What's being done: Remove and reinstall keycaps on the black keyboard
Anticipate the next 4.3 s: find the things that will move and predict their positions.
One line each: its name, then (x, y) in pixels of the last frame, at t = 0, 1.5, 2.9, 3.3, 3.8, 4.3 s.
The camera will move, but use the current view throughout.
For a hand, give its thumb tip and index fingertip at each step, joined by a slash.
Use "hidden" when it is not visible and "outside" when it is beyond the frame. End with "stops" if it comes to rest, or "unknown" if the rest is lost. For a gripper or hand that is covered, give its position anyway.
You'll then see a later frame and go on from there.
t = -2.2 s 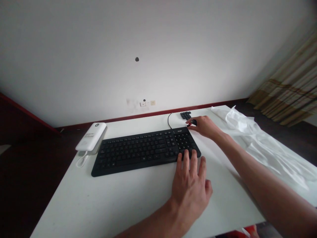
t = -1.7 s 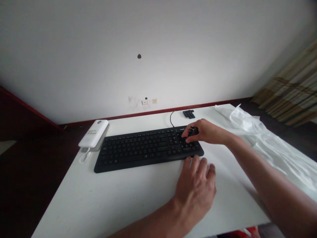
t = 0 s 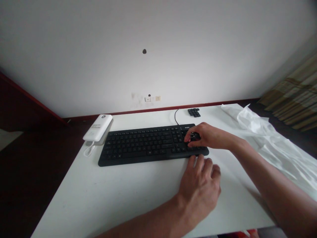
black-handled screwdriver: (195, 136) (197, 128) (222, 115) (215, 113) (204, 118) (206, 119)
black keycap: hidden hidden hidden hidden (198, 116) (197, 124)
left hand: (221, 180)/(217, 167) (221, 182)/(220, 180) (218, 179)/(218, 169) (215, 174)/(211, 151) (216, 175)/(214, 152) (215, 174)/(210, 153)
right hand: (189, 145)/(186, 143) (181, 127)/(194, 137) (207, 109)/(217, 120) (207, 112)/(205, 109) (200, 119)/(196, 114) (198, 123)/(198, 123)

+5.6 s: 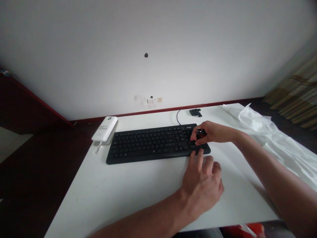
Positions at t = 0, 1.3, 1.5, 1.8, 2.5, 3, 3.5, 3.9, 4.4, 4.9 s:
black-handled screwdriver: (202, 133) (201, 134) (200, 133) (201, 134) (210, 117) (205, 124) (202, 127) (200, 127) (213, 119) (217, 114)
left hand: (223, 178)/(217, 165) (223, 178)/(217, 164) (223, 178)/(217, 164) (223, 179)/(217, 164) (223, 178)/(217, 165) (222, 178)/(217, 165) (222, 178)/(218, 165) (222, 178)/(218, 167) (216, 171)/(215, 158) (212, 167)/(208, 147)
right hand: (195, 145)/(193, 141) (195, 144)/(193, 141) (196, 144)/(193, 141) (195, 144)/(192, 141) (197, 120)/(209, 126) (192, 127)/(205, 133) (189, 130)/(202, 136) (186, 131)/(199, 137) (198, 120)/(208, 128) (209, 110)/(211, 117)

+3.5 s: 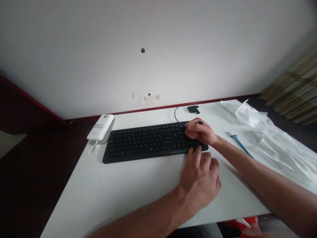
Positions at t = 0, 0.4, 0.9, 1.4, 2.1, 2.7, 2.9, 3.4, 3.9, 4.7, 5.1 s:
black-handled screwdriver: (200, 124) (198, 124) (211, 115) (215, 111) (206, 113) (204, 113) (203, 114) (204, 114) (201, 116) (205, 124) (202, 126)
black keycap: hidden hidden hidden (198, 112) (198, 112) (197, 112) (197, 112) (197, 113) (195, 116) (196, 134) (195, 136)
left hand: (219, 174)/(215, 162) (220, 174)/(215, 163) (213, 167)/(213, 155) (209, 163)/(206, 143) (208, 162)/(201, 140) (210, 164)/(204, 144) (210, 165)/(205, 144) (210, 169)/(205, 141) (207, 164)/(203, 144) (215, 173)/(209, 153) (215, 174)/(210, 155)
right hand: (186, 127)/(200, 133) (184, 128)/(197, 134) (196, 117)/(206, 124) (207, 107)/(209, 114) (199, 111)/(201, 110) (199, 113)/(198, 113) (198, 113)/(198, 111) (199, 113)/(198, 113) (196, 116)/(195, 114) (195, 136)/(197, 134) (194, 137)/(194, 137)

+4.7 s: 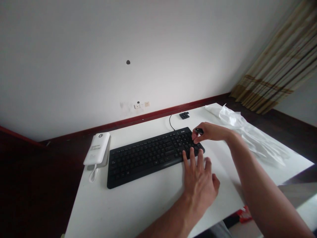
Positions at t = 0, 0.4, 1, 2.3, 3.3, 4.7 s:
black-handled screwdriver: (200, 131) (198, 133) (197, 134) (197, 134) (193, 135) (191, 122)
right hand: (194, 143)/(194, 141) (193, 144)/(192, 143) (193, 143)/(193, 143) (193, 144)/(192, 143) (195, 145)/(196, 142) (188, 122)/(183, 117)

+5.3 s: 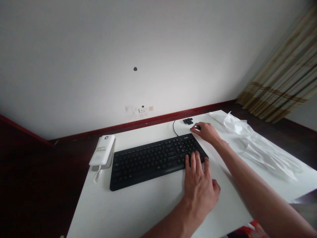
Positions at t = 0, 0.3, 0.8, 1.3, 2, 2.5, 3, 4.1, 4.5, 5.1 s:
black-handled screwdriver: (198, 128) (198, 128) (202, 128) (193, 139) (192, 141) (193, 141) (193, 140) (192, 141) (192, 141) (184, 138)
black keycap: (191, 129) (191, 129) (192, 134) (187, 146) (185, 149) (186, 150) (186, 148) (186, 149) (186, 149) hidden
right hand: (192, 129)/(192, 129) (192, 130)/(192, 129) (192, 133)/(194, 134) (187, 146)/(188, 146) (187, 148)/(187, 149) (188, 148)/(188, 149) (188, 147)/(188, 149) (187, 147)/(188, 150) (189, 149)/(188, 149) (189, 149)/(188, 146)

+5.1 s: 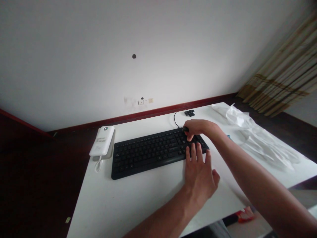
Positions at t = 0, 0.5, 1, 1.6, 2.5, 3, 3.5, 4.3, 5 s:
black-handled screwdriver: (186, 129) (186, 130) (189, 131) (199, 119) (201, 119) (203, 118) (201, 138) (198, 137) (209, 119)
black keycap: hidden hidden hidden (192, 114) (193, 121) (196, 121) (191, 139) (190, 139) hidden
right hand: (191, 140)/(189, 138) (191, 140)/(189, 138) (191, 139)/(193, 138) (195, 119)/(194, 113) (194, 120)/(195, 121) (197, 121)/(195, 119) (194, 140)/(191, 138) (193, 139)/(192, 140) (196, 113)/(205, 125)

